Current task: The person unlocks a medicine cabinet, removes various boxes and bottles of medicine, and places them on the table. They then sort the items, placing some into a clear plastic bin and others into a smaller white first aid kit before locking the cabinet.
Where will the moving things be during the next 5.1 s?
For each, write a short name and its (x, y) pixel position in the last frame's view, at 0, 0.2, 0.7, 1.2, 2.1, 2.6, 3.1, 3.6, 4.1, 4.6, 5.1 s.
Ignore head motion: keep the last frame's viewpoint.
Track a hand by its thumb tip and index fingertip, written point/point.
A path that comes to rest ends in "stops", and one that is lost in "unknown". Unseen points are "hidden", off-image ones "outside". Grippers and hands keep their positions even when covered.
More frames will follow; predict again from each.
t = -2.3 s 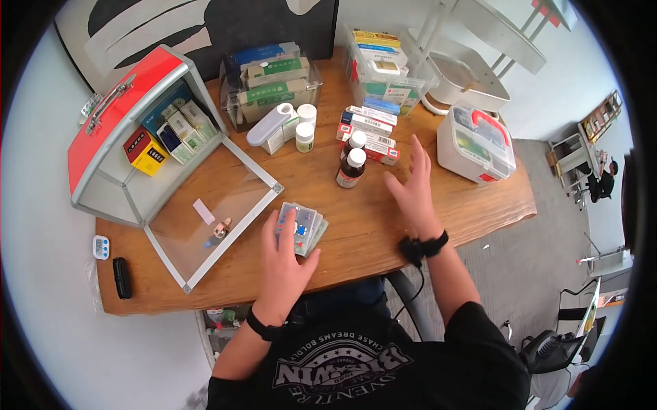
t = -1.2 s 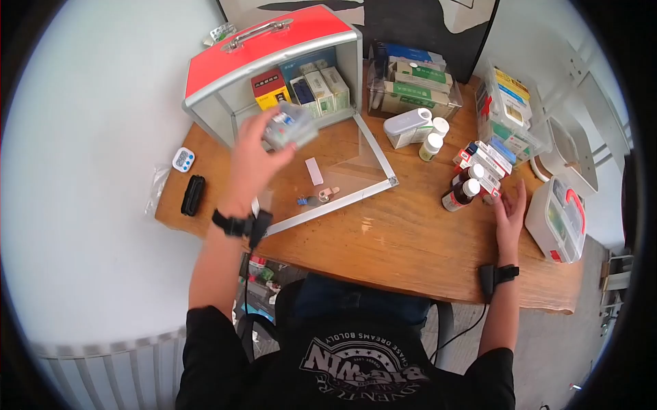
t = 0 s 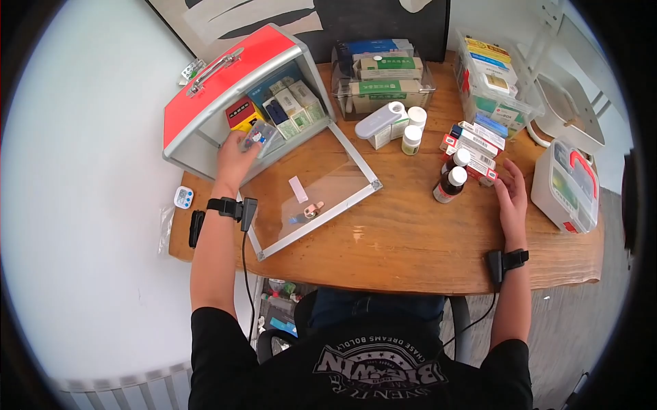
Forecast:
lavender digital thermometer: (380, 120) (380, 120) (380, 120) (380, 120) (380, 114) (401, 222) stops
pair of small white and green medicine boxes: (387, 133) (387, 133) (387, 133) (387, 133) (387, 133) (387, 133) (393, 120) (257, 122) (234, 99) (238, 101) (231, 104)
left hand: (259, 143)/(243, 137) (254, 138)/(240, 137) (269, 140)/(247, 133) (256, 129)/(251, 121) (380, 127)/(374, 104) (399, 235)/(399, 209) (392, 128)/(395, 105) (252, 128)/(243, 103) (235, 100)/(226, 87) (252, 111)/(232, 90) (435, 140)/(426, 108)
right hand: (498, 181)/(506, 160) (498, 180)/(504, 160) (499, 180)/(502, 163) (499, 180)/(499, 167) (501, 180)/(500, 170) (501, 180)/(499, 172) stops

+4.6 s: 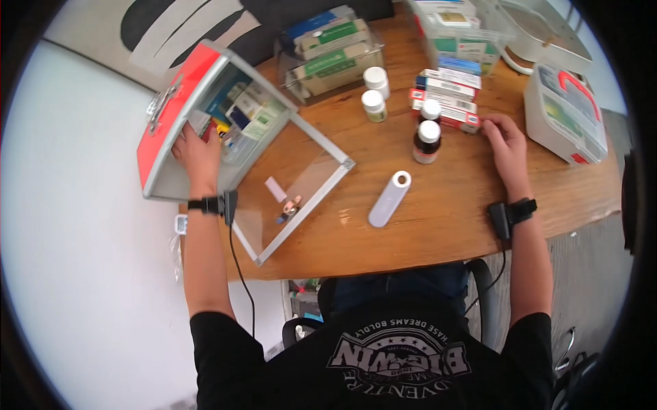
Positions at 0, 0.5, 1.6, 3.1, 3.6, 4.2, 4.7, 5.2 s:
pair of white pill bottles: (376, 94) hidden (216, 161) (208, 156) stops
pair of brown bottles with white caps: (428, 133) (428, 133) (428, 133) (295, 174) (203, 174) (208, 170) (198, 164) (191, 171)
left hand: (212, 127)/(187, 115) (399, 99)/(379, 67) (206, 147)/(195, 144) (285, 151)/(273, 146) (192, 164)/(189, 164) (198, 157)/(187, 156) (199, 162)/(180, 147) (393, 231)/(391, 200)
right hand: (487, 123)/(483, 119) (488, 121)/(485, 119) (489, 123)/(484, 122) (491, 123)/(485, 122) (492, 123)/(486, 122) (492, 123)/(487, 123) (487, 123)/(491, 107) (455, 112)/(479, 74)

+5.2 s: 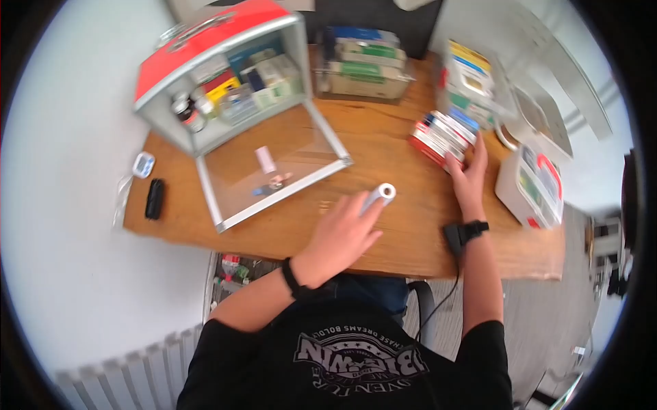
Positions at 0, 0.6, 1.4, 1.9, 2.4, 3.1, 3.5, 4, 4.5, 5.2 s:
lavender digital thermometer: (372, 205) (255, 164) (229, 139) (218, 129) (212, 134) stops
bunch of red and white medicine boxes: (441, 138) (441, 138) (441, 138) (439, 143) (395, 214) (347, 181) (272, 60) (270, 59) (259, 63) (259, 63)
bunch of blue and white medicine boxes: (462, 122) (462, 122) (462, 122) (462, 122) (462, 122) (462, 122) (462, 122) (462, 122) (439, 136) (214, 104)
left hand: (375, 230)/(384, 201) (251, 183)/(240, 143) (209, 131)/(212, 123) (215, 130)/(214, 122) (372, 250)/(392, 193) (330, 215)/(333, 153) (273, 73)/(268, 36) (284, 75)/(270, 31) (346, 152)/(354, 112) (211, 118)/(201, 95)
right hand: (448, 153)/(477, 133) (467, 156)/(479, 140) (461, 156)/(479, 138) (434, 167)/(465, 137) (398, 243)/(413, 193) (431, 221)/(442, 171) (435, 206)/(437, 175) (456, 151)/(481, 130) (438, 147)/(445, 130) (408, 167)/(401, 147)

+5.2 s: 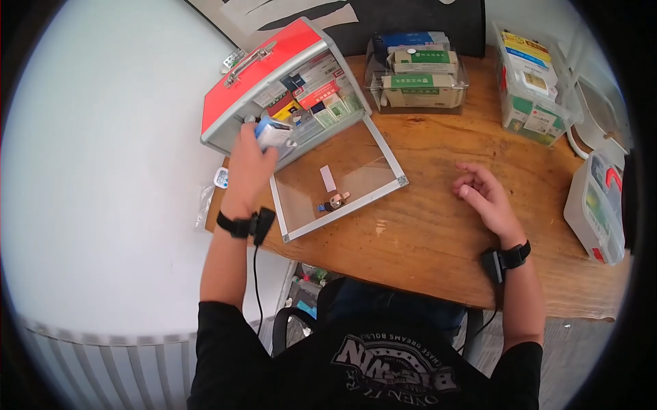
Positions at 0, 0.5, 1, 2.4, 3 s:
bunch of blue and white medicine boxes: (272, 132) (293, 119) (287, 123) stops
clear cabinet door with aluminium frame: (334, 177) (334, 177) (334, 177) (302, 117) (298, 118)
left hand: (270, 145)/(258, 126) (298, 135)/(285, 114) (288, 138)/(272, 118) (253, 153)/(251, 147) (255, 153)/(253, 147)
right hand: (462, 189)/(457, 165) (465, 186)/(459, 169) (467, 184)/(460, 172) (412, 182)/(413, 173) (266, 119)/(287, 118)

